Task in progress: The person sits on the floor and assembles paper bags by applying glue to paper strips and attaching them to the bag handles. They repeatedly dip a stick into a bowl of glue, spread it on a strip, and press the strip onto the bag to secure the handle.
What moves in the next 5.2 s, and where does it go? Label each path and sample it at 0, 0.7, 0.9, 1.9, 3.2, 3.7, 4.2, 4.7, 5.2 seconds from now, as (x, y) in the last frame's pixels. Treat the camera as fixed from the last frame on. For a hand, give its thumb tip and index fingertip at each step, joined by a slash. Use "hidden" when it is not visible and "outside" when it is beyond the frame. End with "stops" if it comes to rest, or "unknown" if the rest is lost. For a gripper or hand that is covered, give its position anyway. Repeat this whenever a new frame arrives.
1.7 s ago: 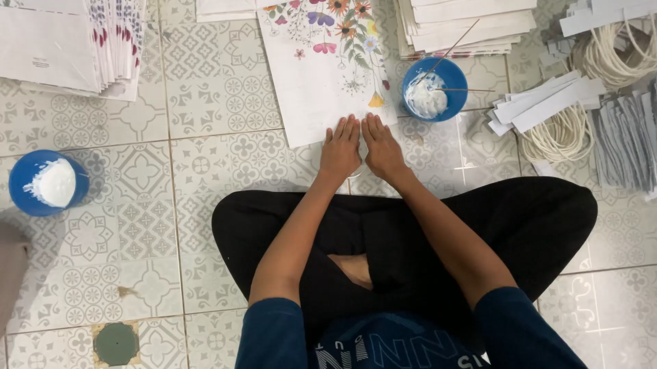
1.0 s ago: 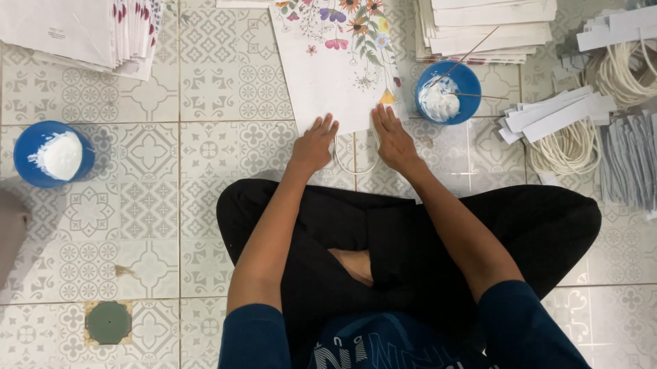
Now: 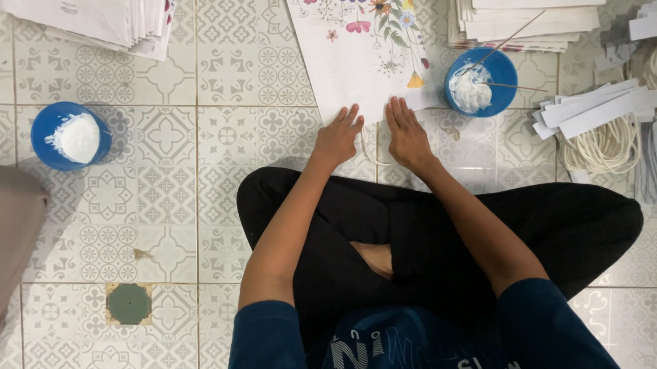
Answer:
floral white paper bag: (364, 51) (367, 50) (369, 44) (370, 41) (436, 26) (349, 109) (334, 34) outside outside
left hand: (348, 137)/(360, 118) (348, 137)/(362, 120) (348, 131)/(363, 118) (352, 132)/(356, 113) (307, 113)/(299, 85) (294, 150)/(275, 154) (274, 127)/(251, 126) outside (276, 4)/outside
right hand: (398, 131)/(385, 104) (389, 135)/(379, 110) (377, 134)/(364, 109) (358, 129)/(359, 107) (462, 91)/(452, 74) (407, 140)/(420, 132) (402, 108)/(420, 89) outside (361, 7)/outside

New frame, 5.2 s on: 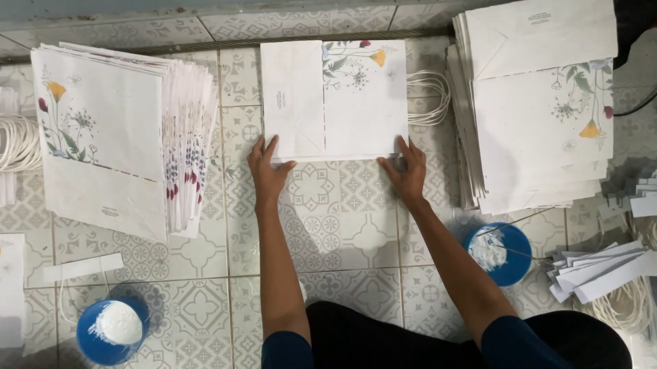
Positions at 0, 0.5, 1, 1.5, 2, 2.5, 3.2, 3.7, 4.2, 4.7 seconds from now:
floral white paper bag: (542, 87) (542, 87) (542, 87) (491, 83) (495, 85) (461, 92) (356, 154) (341, 155) (340, 168) (359, 159)
thin wooden glue stick: (518, 253) (518, 253) (518, 253) (518, 253) (518, 253) (518, 253) (518, 253) (518, 253) (497, 215) (480, 205)
left hand: (299, 162)/(277, 137) (307, 166)/(266, 135) (466, 157)/(447, 146) (463, 159)/(450, 146) (451, 156)/(446, 145) (395, 167)/(391, 156) (341, 233)/(314, 213) (346, 240)/(327, 226) (384, 244)/(369, 221) (396, 243)/(390, 218)
right hand: (377, 160)/(399, 136) (382, 176)/(396, 149) (580, 162)/(586, 154) (588, 152)/(603, 146) (594, 148)/(596, 143) (574, 157)/(573, 148) (421, 245)/(435, 217) (488, 240)/(486, 235) (530, 232)/(537, 225) (578, 232)/(608, 223)

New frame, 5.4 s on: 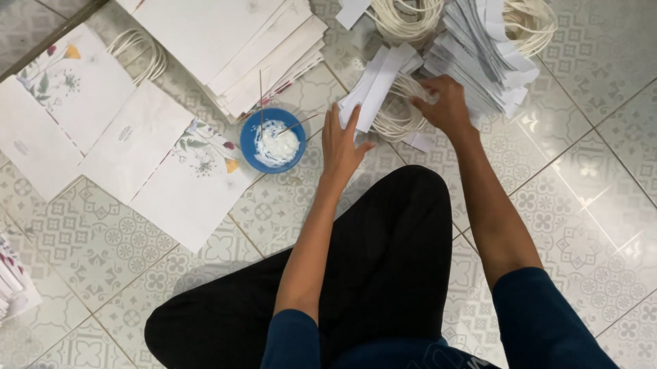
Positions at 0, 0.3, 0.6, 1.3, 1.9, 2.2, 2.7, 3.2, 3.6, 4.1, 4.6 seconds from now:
white paper strip with cord handle: (378, 87) (375, 92) (374, 91) (195, 154) (180, 209) (174, 225) (184, 215) (209, 192) (186, 202) (202, 205) (192, 212)
white paper strip with cord handle: hidden hidden hidden (167, 178) (159, 225) (156, 239) (176, 224) (203, 201) (188, 211) (185, 220) (176, 226)
thin wooden glue stick: (300, 123) (300, 123) (300, 123) (300, 123) (300, 123) (300, 123) (287, 148) (303, 117) (304, 112) (297, 110) (306, 117)
left hand: (374, 143)/(358, 104) (370, 135)/(355, 103) (370, 127)/(357, 106) (204, 201)/(177, 187) (181, 229)/(158, 224) (188, 238)/(162, 230) (185, 237)/(170, 227) (210, 214)/(195, 200) (187, 226)/(167, 208) (202, 225)/(175, 217) (192, 230)/(144, 230)
right hand: (412, 100)/(420, 82) (408, 97)/(412, 88) (407, 94)/(411, 90) (246, 143)/(250, 139) (214, 210)/(219, 206) (199, 240)/(203, 231) (265, 195)/(247, 185) (271, 124)/(271, 121) (275, 117)/(273, 115) (270, 119)/(272, 118) (274, 125)/(273, 122)

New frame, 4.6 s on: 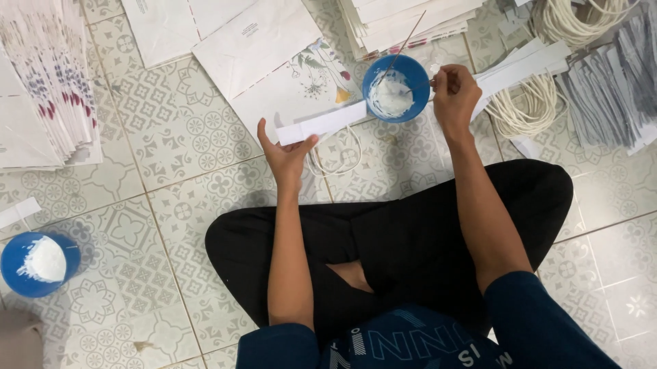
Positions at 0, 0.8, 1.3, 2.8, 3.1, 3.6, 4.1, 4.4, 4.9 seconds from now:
white paper strip with cord handle: (321, 123) (326, 154) (290, 141) (359, 103) stops
white paper strip with cord handle: (323, 127) (316, 139) (216, 131) stops
thin wooden glue stick: (421, 85) (421, 77) (413, 77) (408, 95) (393, 105) (397, 105) (397, 104) (395, 104) (392, 107)
left hand: (314, 139)/(265, 120) (303, 148)/(293, 137) (274, 142)/(268, 140) (345, 126)/(346, 111) (351, 127)/(354, 113) (350, 129)/(353, 113) (349, 129)/(352, 113) (342, 128)/(348, 119) (344, 128)/(348, 117)
right hand: (439, 74)/(440, 70) (445, 71)/(444, 66) (453, 65)/(451, 63) (438, 67)/(438, 65) (412, 79)/(411, 77) (421, 77)/(419, 76) (421, 78)/(418, 76) (417, 81)/(417, 80) (408, 84)/(409, 82)

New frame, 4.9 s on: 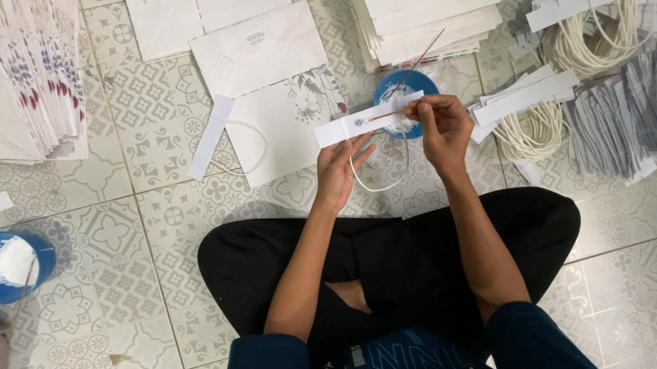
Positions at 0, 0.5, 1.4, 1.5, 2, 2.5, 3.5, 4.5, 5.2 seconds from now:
white paper strip with cord handle: (370, 119) (366, 119) (366, 119) (362, 118) (362, 118) (364, 118) (335, 111) (356, 119) (359, 121)
thin wooden glue stick: (389, 115) (391, 114) (391, 113) (402, 107) (406, 106) (407, 103) (432, 98) (417, 97) (425, 95)
left hand: (350, 141)/(355, 130) (349, 139)/(356, 128) (348, 139)/(354, 133) (345, 138)/(351, 130) (345, 138)/(352, 131) (347, 138)/(348, 128) (324, 129)/(326, 118) (341, 132)/(338, 112) (341, 137)/(338, 111)
right hand: (422, 102)/(422, 100) (423, 100)/(422, 100) (424, 99)/(423, 97) (437, 95)/(435, 93) (441, 94)/(440, 92) (444, 91)/(442, 89) (454, 87)/(454, 84) (451, 82)/(452, 78) (468, 77)/(471, 74)

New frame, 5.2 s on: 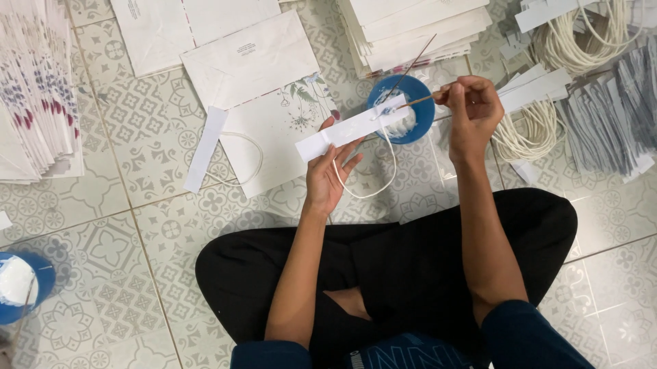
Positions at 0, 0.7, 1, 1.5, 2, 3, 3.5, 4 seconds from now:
white paper strip with cord handle: (351, 128) (347, 131) (348, 132) (344, 131) (344, 131) (343, 132) (342, 132) (318, 126)
thin wooden glue stick: (415, 101) (412, 104) (400, 109) (421, 100) (410, 104) (395, 114) (395, 111) (403, 110)
left hand: (334, 145)/(330, 119) (332, 148)/(331, 125) (332, 149)/(331, 125) (330, 148)/(326, 124) (331, 149)/(330, 124) (329, 149)/(326, 124) (329, 151)/(326, 125) (283, 146)/(294, 124)
right hand: (456, 83)/(458, 80) (450, 85)/(450, 84) (435, 90)/(436, 89) (465, 84)/(467, 80) (443, 88)/(443, 85) (427, 95)/(427, 94) (426, 93)/(428, 93) (426, 98)/(425, 95)

